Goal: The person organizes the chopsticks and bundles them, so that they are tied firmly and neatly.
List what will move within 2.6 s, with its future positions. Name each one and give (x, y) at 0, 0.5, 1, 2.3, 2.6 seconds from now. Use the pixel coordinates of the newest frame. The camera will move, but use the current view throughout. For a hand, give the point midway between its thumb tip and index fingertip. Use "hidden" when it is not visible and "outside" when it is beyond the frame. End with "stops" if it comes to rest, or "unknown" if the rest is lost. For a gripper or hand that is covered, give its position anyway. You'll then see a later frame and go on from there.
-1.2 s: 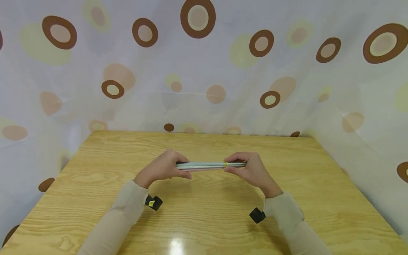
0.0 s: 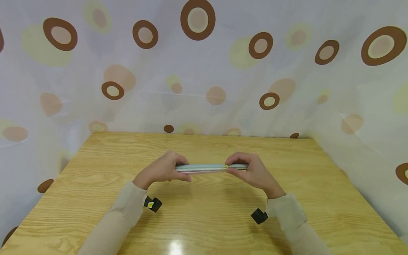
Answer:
yellow rubber band: (226, 167) (224, 169) (223, 169) (217, 169) (218, 170)

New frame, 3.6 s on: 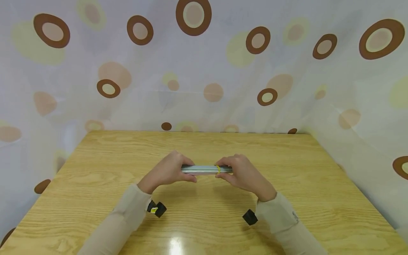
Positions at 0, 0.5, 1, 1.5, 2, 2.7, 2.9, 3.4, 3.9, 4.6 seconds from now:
bundle of pastel chopsticks: (207, 170) (210, 173) (207, 170) (204, 168) (207, 172) (207, 166) (208, 167) (205, 169) (204, 174) (204, 180)
yellow rubber band: (218, 169) (218, 173) (215, 171) (210, 168) (208, 171) (204, 166) (207, 167) (202, 169) (202, 174) (201, 180)
left hand: (202, 176) (205, 178) (201, 177) (200, 175) (202, 177) (199, 171) (199, 172) (193, 171) (188, 174) (188, 180)
right hand: (220, 171) (216, 174) (220, 172) (214, 168) (206, 173) (232, 168) (234, 166) (230, 171) (232, 175) (230, 178)

